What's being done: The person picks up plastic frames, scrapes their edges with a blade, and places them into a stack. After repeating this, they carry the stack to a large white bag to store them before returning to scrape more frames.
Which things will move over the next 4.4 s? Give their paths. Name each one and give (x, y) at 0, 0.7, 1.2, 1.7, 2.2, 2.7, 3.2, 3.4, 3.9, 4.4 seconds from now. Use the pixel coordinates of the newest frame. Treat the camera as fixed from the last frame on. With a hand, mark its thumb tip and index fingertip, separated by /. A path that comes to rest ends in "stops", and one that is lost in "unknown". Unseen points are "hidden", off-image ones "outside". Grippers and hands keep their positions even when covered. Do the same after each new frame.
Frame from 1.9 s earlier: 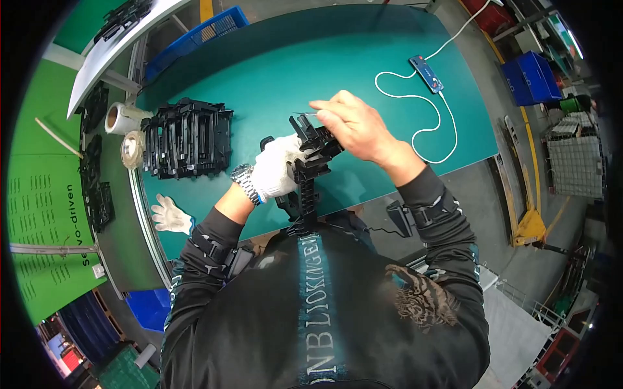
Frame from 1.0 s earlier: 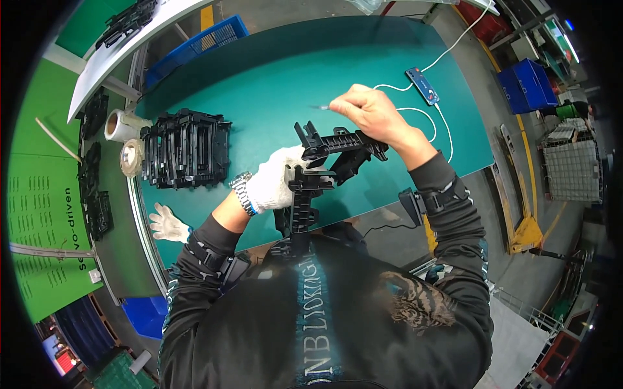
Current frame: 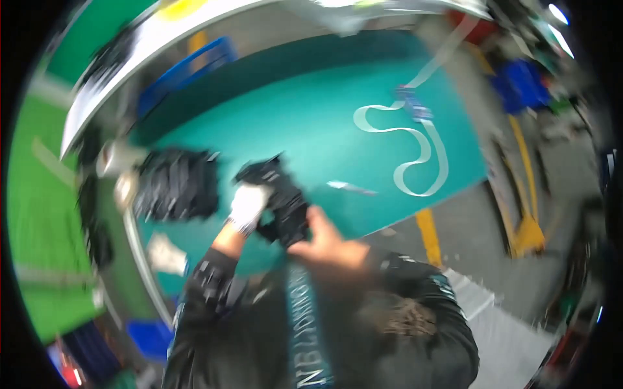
black plastic frame: (263, 180) (311, 158) (292, 186) (293, 183) (265, 177) (217, 197) (223, 197) (222, 197) (225, 200) (225, 210)
black plastic frame: (289, 214) (318, 192) (324, 201) (329, 219) (300, 197) (241, 191) (243, 194) (241, 193) (247, 195) (255, 189)
left hand: (270, 186)/(268, 187) (309, 182)/(310, 171) (271, 187)/(263, 160) (283, 188)/(275, 168) (264, 186)/(252, 167) (222, 194)/(214, 187) (219, 195)/(208, 203) (219, 201)/(206, 201) (221, 194)/(208, 194) (224, 211)/(216, 209)
right hand: (291, 247)/(301, 207) (322, 184)/(323, 180) (326, 200)/(315, 204) (331, 214)/(318, 214) (301, 194)/(309, 181) (238, 188)/(253, 174) (236, 191)/(254, 172) (238, 191)/(257, 172) (244, 188)/(262, 173) (255, 183)/(270, 177)

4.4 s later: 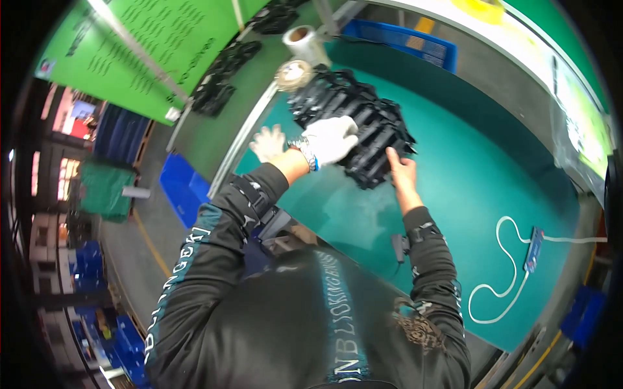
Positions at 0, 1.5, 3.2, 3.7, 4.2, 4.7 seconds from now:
thin metal scraping blade: (454, 245) (454, 245) (439, 228) (440, 230) (379, 205) (397, 204)
black plastic frame: (382, 156) hidden (371, 135) stops
pair of black plastic frames: (212, 97) (230, 120) (320, 199) (369, 214) (356, 216) (359, 221)
left hand: (352, 140)/(347, 133) (221, 105)/(222, 99) (316, 177)/(318, 162) (363, 192)/(363, 182) (349, 194)/(358, 186) (352, 194)/(361, 188)
right hand: (388, 151)/(400, 160) (376, 294)/(376, 297) (436, 249)/(449, 240) (436, 239)/(441, 234) (378, 214)/(379, 204) (393, 212)/(398, 201)

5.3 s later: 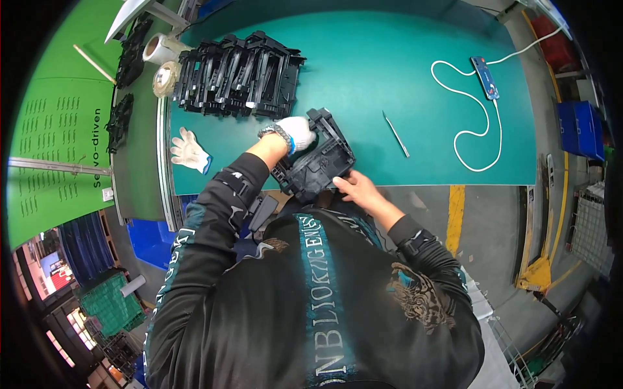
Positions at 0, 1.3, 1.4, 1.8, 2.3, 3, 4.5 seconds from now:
pair of black plastic frames: (316, 159) (302, 79) (301, 78) (306, 75) (311, 75) (309, 75) hidden
left hand: (316, 136)/(300, 132) (289, 49)/(287, 51) (288, 49)/(283, 50) (289, 51)/(282, 52) (287, 54)/(281, 57) (285, 56)/(279, 54) (320, 195)/(320, 178)
right hand: (337, 180)/(341, 177) (318, 59)/(333, 58) (317, 57)/(334, 59) (319, 55)/(336, 55) (322, 54)/(342, 56) (321, 61)/(350, 64) (366, 261)/(366, 263)

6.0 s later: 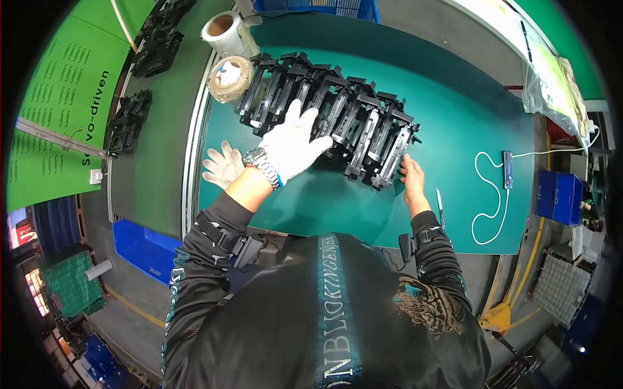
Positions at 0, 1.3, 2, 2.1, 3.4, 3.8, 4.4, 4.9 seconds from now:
stack of black plastic frames: (329, 115) (330, 114) (326, 121) (324, 121) (276, 167) (277, 166) (245, 168) (245, 168)
left hand: (327, 141)/(309, 110) (280, 106)/(284, 94) (275, 105)/(273, 87) (275, 104)/(271, 86) (240, 203)/(236, 194) (244, 201)/(234, 192) (215, 190)/(208, 198) (207, 202)/(195, 219)
right hand: (406, 155)/(402, 158) (379, 135)/(388, 127) (376, 135)/(381, 130) (376, 133)/(380, 129) (316, 130)/(311, 126) (315, 133)/(312, 121) (269, 136)/(268, 134) (269, 132)/(272, 128)

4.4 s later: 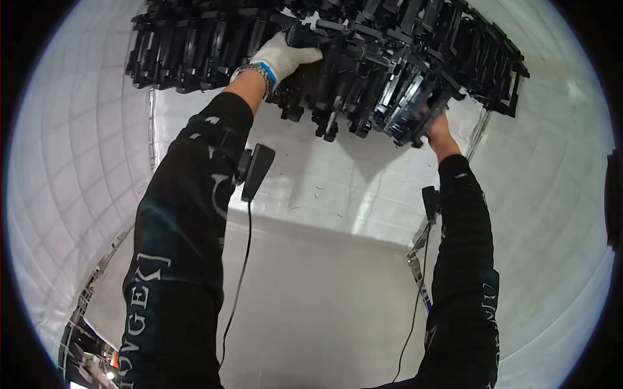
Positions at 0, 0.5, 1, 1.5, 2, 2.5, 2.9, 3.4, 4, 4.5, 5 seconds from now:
stack of black plastic frames: (360, 83) (363, 80) (366, 76) (375, 72) (366, 70) (352, 73) (336, 65) (370, 84) stops
left hand: (309, 55)/(292, 49) (281, 55)/(247, 47) (280, 74)/(288, 78) (336, 80)/(344, 89) (294, 73)/(299, 75) (218, 62)/(226, 66) (218, 93)/(219, 91) (306, 289)/(288, 266) outside outside outside
right hand: (415, 104)/(416, 99) (420, 103)/(424, 102) (435, 94)/(420, 93) (422, 90)/(432, 84) (420, 96)/(437, 89) (422, 89)/(434, 86) (424, 92)/(431, 87) (383, 229)/(391, 220) outside outside outside

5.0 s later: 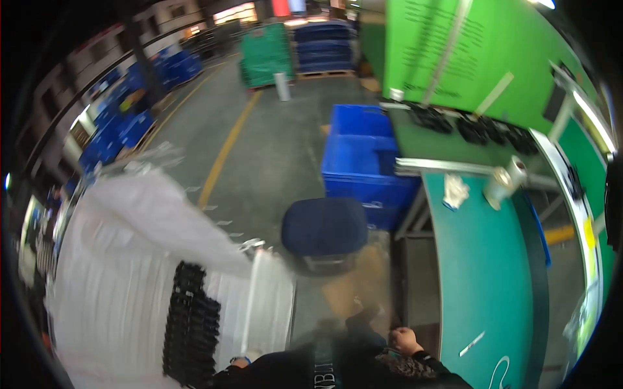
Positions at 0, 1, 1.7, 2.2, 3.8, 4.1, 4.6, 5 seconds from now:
thin metal scraping blade: (472, 343) (472, 343) (472, 343) (472, 343) (273, 337) (246, 332) (200, 330) (202, 327)
pair of black plastic frames: (430, 119) (430, 119) (174, 318) (182, 334) (189, 333) (195, 336) (198, 337) (201, 336)
left hand: (280, 338)/(280, 333) (203, 337)/(201, 333) (172, 322)/(169, 325) (175, 334)/(173, 330) (183, 330)/(181, 326) (189, 333)/(188, 329) (192, 334)/(192, 331) (195, 332)/(195, 329)
right hand: (392, 331)/(392, 333) (273, 346)/(275, 348) (257, 357)/(259, 357) (250, 349)/(252, 350) (274, 344)/(277, 340) (246, 336)/(247, 334) (201, 332)/(202, 329) (203, 332)/(204, 328)

